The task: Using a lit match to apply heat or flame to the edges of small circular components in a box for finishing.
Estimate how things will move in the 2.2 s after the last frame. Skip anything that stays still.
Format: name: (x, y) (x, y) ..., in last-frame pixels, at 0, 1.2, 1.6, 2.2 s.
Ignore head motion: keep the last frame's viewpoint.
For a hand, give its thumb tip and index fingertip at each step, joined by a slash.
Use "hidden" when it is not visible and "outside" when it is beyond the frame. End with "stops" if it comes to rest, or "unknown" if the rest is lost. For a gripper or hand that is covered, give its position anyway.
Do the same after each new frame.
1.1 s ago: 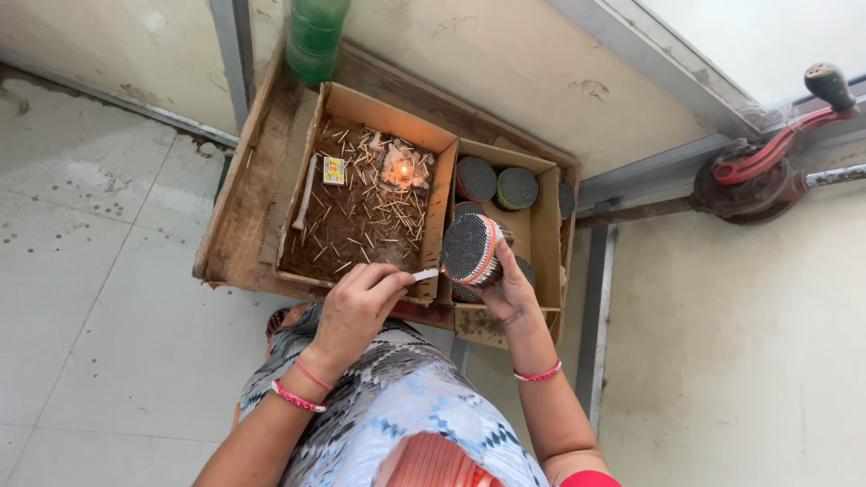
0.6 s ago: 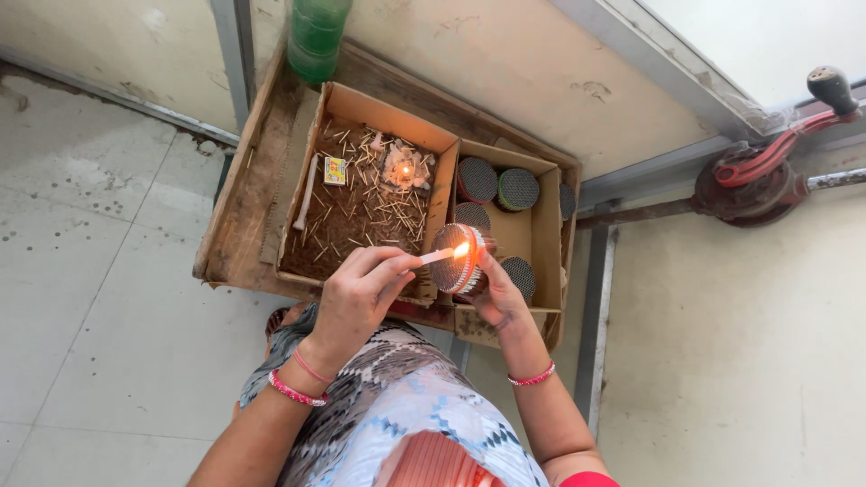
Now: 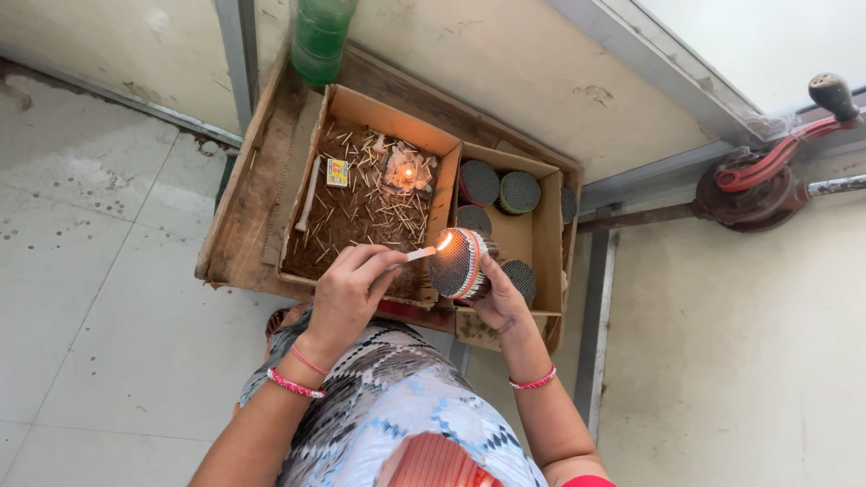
thin white lit candle: (418, 254) (361, 236) (350, 231) (389, 214)
round bundle with orange band: (461, 264) (492, 233) stops
round bundle with green band: (518, 192) (504, 183) (515, 187) (407, 288)
left hand: (397, 272)/(401, 257) (346, 253)/(341, 241) (336, 248)/(332, 239) (371, 232)/(370, 219)
right hand: (487, 256)/(465, 248) (488, 198)/(526, 179) (501, 199)/(528, 185) (425, 318)/(395, 255)

